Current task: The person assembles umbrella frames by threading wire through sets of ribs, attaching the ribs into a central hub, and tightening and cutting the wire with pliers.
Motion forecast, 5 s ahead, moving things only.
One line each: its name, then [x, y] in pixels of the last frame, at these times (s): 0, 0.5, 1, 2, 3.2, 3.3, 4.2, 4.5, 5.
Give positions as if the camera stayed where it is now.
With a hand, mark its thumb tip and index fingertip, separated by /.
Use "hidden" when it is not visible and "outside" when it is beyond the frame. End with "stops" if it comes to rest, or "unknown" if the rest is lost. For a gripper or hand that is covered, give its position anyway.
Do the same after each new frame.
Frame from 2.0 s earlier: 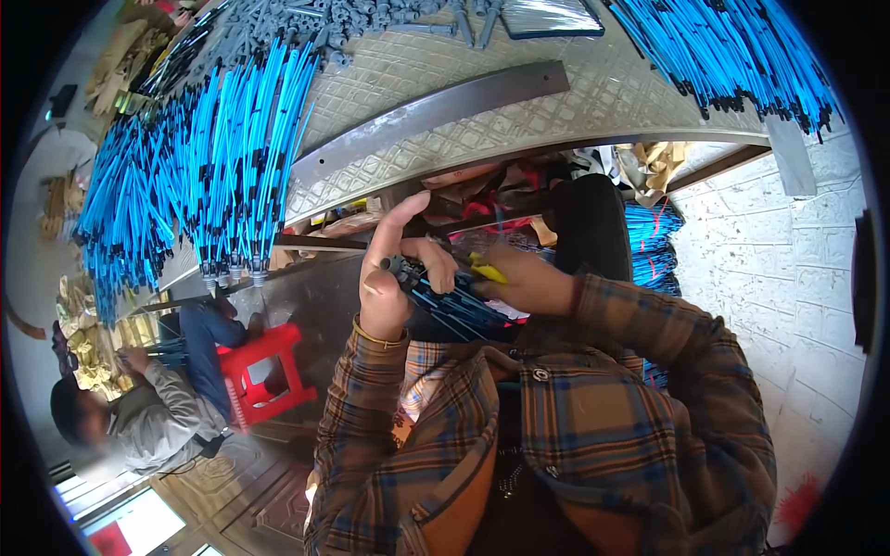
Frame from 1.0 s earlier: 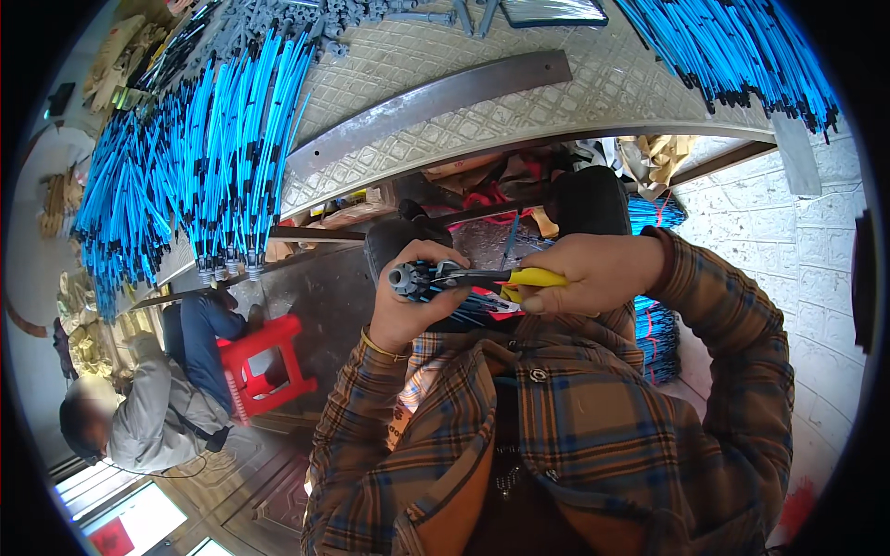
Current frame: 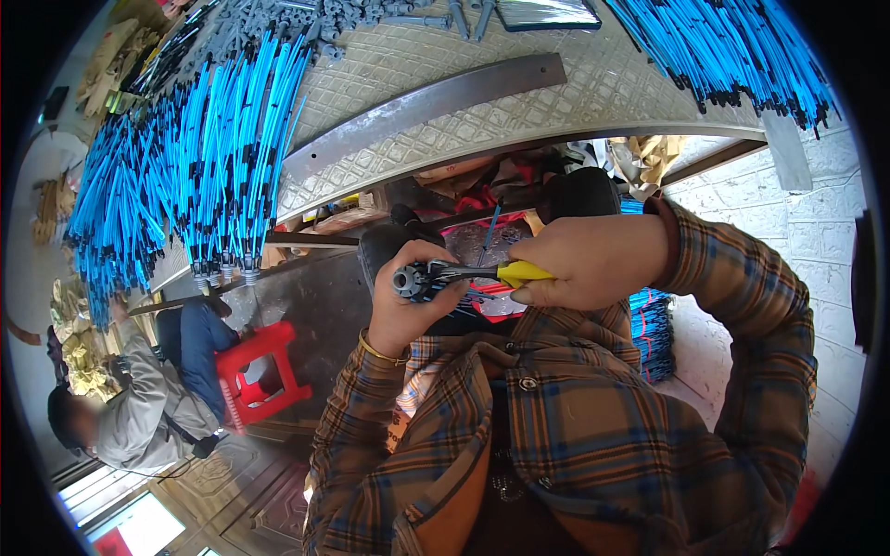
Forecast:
yellow-handled pliers: [505, 274] [506, 275] [505, 272] [512, 258] [528, 316] [503, 293] [531, 263] [532, 301] [529, 292]
set of blue umbrella ribs: [448, 289] [448, 289] [447, 288] [448, 294] [460, 296] [456, 299] [462, 277] stops
left hand: [462, 287]/[450, 264] [464, 288]/[450, 263] [462, 284]/[449, 262] [468, 293]/[456, 267] [477, 324]/[472, 280] [468, 313]/[461, 268] [484, 288]/[476, 240] stops
right hand: [522, 308]/[530, 284] [522, 310]/[530, 286] [521, 305]/[528, 280] [523, 289]/[525, 261] [546, 328]/[520, 324] [537, 322]/[511, 275] [579, 301]/[545, 263] [567, 310]/[536, 338] [567, 317]/[540, 293]

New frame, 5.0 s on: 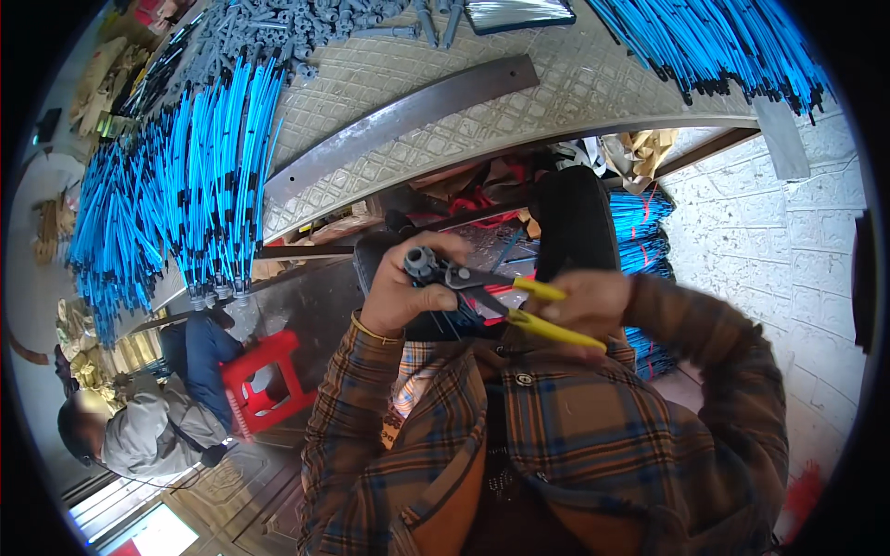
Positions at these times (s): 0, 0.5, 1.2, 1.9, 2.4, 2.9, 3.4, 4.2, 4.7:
yellow-handled pliers: [512, 299] [514, 305] [509, 312] [521, 286] [519, 297] [517, 294] [500, 278] [649, 91] [624, 75]
set of blue umbrella ribs: [445, 289] [444, 292] [446, 294] [448, 302] [445, 303] [448, 302] [442, 302] [406, 283] [459, 308]
left hand: [461, 298]/[456, 253] [461, 307]/[459, 261] [458, 317]/[466, 258] [470, 321]/[472, 280] [472, 316]/[467, 288] [468, 306]/[464, 284] [451, 298]/[449, 254] [377, 262]/[373, 238] [282, 259]/[308, 238]
right hand: [550, 323]/[524, 299] [553, 328]/[515, 306] [542, 321]/[530, 350] [557, 298]/[556, 309] [549, 318]/[553, 325] [540, 318]/[537, 302] [526, 310]/[539, 280] [659, 137]/[662, 108] [478, 312]/[444, 234]

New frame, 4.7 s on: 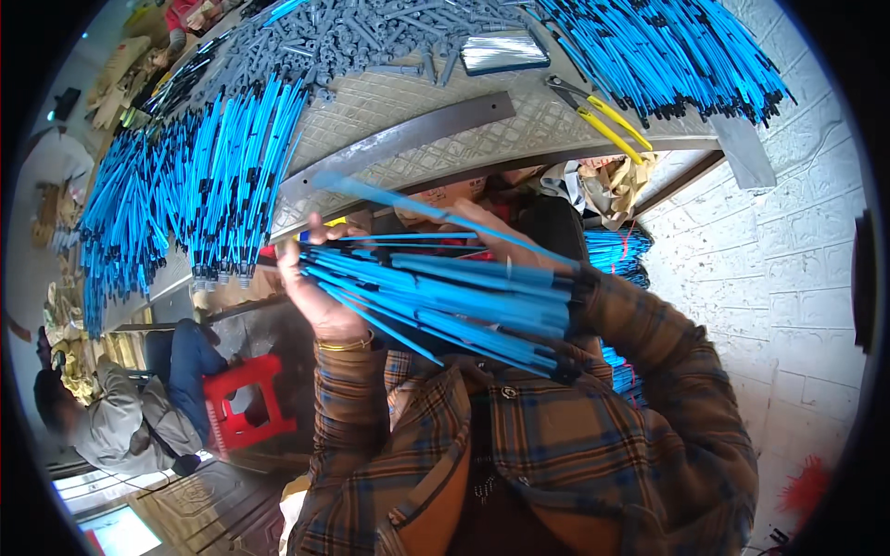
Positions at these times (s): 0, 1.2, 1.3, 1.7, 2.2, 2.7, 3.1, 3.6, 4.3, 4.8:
set of blue umbrella ribs: [445, 295] [405, 334] [404, 330] [411, 338] [429, 366] [432, 360] [438, 358] [457, 330] [452, 343] [442, 346]
gray plastic notched hub: hidden hidden hidden hidden hidden hidden hidden hidden [426, 262] [433, 318]
left hand: [292, 245]/[318, 229] [380, 323]/[390, 326] [378, 321]/[387, 325] [387, 319]/[394, 323] [408, 335]/[414, 340] [404, 353]/[415, 342] [418, 348]/[426, 326] [403, 101]/[407, 91] [420, 271]/[428, 255] [425, 324]/[431, 305]
right hand: [462, 291]/[436, 224] [467, 327]/[398, 276] [465, 318]/[401, 273] [441, 355]/[405, 309] [446, 382]/[418, 355] [450, 376]/[446, 360] [454, 370]/[446, 356] [463, 333]/[433, 321] [468, 346]/[439, 329] [454, 351]/[434, 341]

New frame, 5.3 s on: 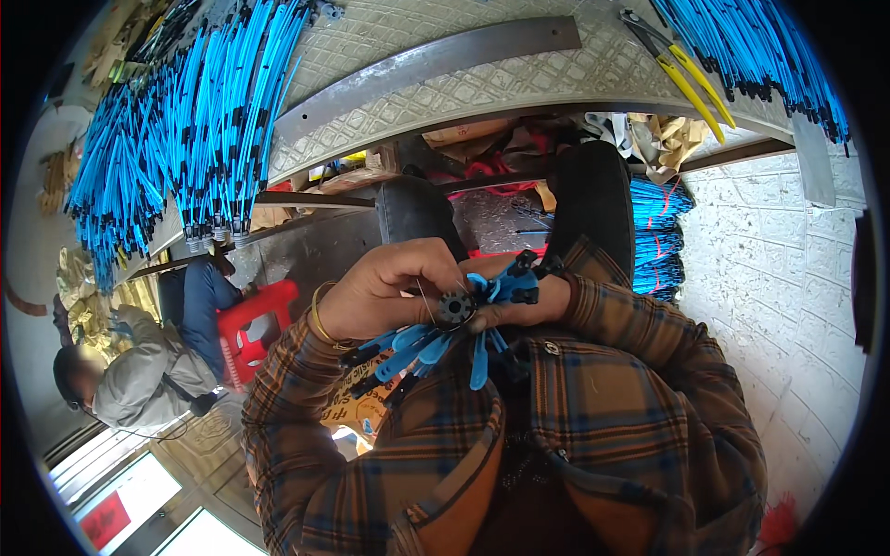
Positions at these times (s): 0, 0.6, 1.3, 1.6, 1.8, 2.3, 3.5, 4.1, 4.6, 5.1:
set of blue umbrella ribs: [462, 325] [465, 322] [460, 317] [458, 315] [455, 308] [460, 312] [450, 338] [457, 327] [466, 331] [470, 332]
gray plastic notched hub: [455, 307] [452, 315] [449, 301] [443, 299] [440, 291] [441, 296] [429, 325] [427, 316] [444, 316] [454, 323]
left hand: [447, 321]/[458, 297] [431, 319]/[453, 296] [434, 308]/[446, 283] [432, 328]/[443, 285] [433, 335]/[443, 283] [439, 325]/[446, 279] [433, 340]/[426, 310] [439, 333]/[429, 304] [449, 343]/[444, 309] [450, 352]/[445, 313]
right hand: [470, 332]/[460, 306] [475, 328]/[455, 299] [468, 327]/[454, 300] [465, 324]/[451, 297] [462, 318]/[445, 291] [463, 318]/[450, 293] [451, 339]/[437, 291] [468, 315]/[451, 291] [481, 321]/[451, 285] [482, 326]/[452, 288]

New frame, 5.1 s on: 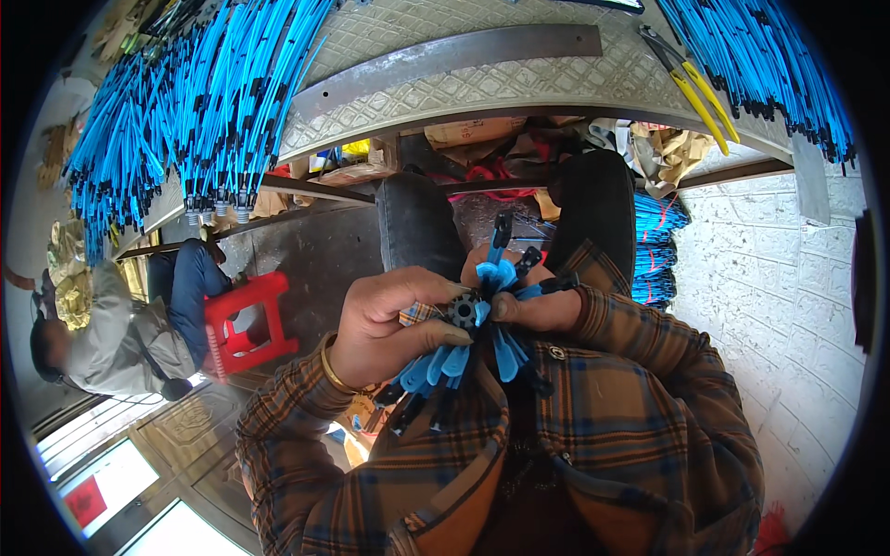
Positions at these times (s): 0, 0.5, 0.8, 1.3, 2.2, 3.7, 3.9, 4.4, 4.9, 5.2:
yellow-handled pliers: [683, 75] [683, 75] [683, 75] [683, 75] [683, 75] [683, 75] [683, 75] [680, 75] [551, 203] [523, 193]
set of blue umbrella ribs: [480, 322] [475, 355] [482, 362] [476, 297] [398, 225] [425, 239] [443, 214] [430, 207] [434, 218] [432, 214]
gray plastic notched hub: [464, 311] [478, 343] [483, 355] [476, 303] [400, 230] [412, 255] [427, 229] [421, 220] stops
left hand: [458, 341]/[457, 301] [446, 373]/[481, 258] [473, 356]/[514, 210] [414, 231]/[387, 132] [418, 239]/[391, 202] [446, 257]/[429, 235] [453, 240]/[438, 219] [453, 231]/[445, 217] [470, 254]/[463, 215] [468, 255]/[463, 209]
right hand: [493, 316]/[461, 278] [491, 343]/[459, 306] [498, 350]/[455, 320] [494, 321]/[469, 288] [408, 271]/[412, 211] [458, 257]/[451, 241] [454, 234]/[457, 231] [686, 107]/[698, 96] [592, 227]/[580, 198] [574, 200]/[555, 175]

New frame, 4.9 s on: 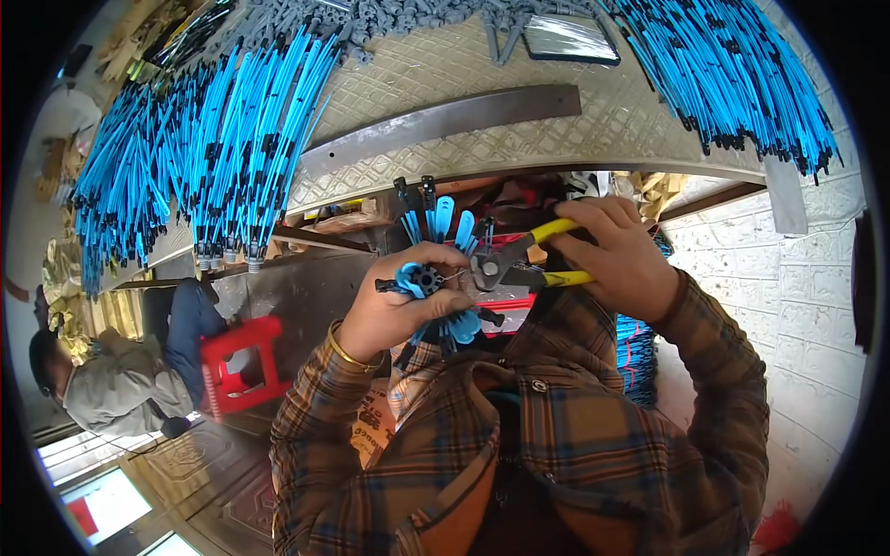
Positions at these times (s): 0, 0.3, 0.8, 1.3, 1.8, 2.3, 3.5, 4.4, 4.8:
yellow-handled pliers: [538, 256] [513, 248] [523, 314] [527, 318] [514, 312] [519, 317] [525, 312] [533, 291] [538, 300]
set of blue umbrella ribs: [434, 272] [433, 269] [444, 279] [451, 281] [436, 267] [449, 272] [454, 284] [449, 270] [440, 269]
gray plastic notched hub: [426, 279] [421, 278] [435, 288] [440, 286] [425, 277] [438, 280] [441, 295] [439, 279] [434, 279]
left hand: [467, 304]/[460, 269] [465, 305]/[460, 263] [459, 324]/[466, 274] [460, 322]/[474, 274] [453, 320]/[464, 273] [462, 325]/[473, 278] [468, 334]/[486, 282] [465, 318]/[472, 276] [467, 312]/[467, 275]
right hand: [575, 274]/[564, 249] [558, 251]/[541, 230] [563, 324]/[534, 332] [566, 347]/[523, 326] [560, 355]/[523, 322] [558, 353]/[522, 325] [554, 318]/[549, 338] [549, 323]/[532, 299] [551, 330]/[544, 308]

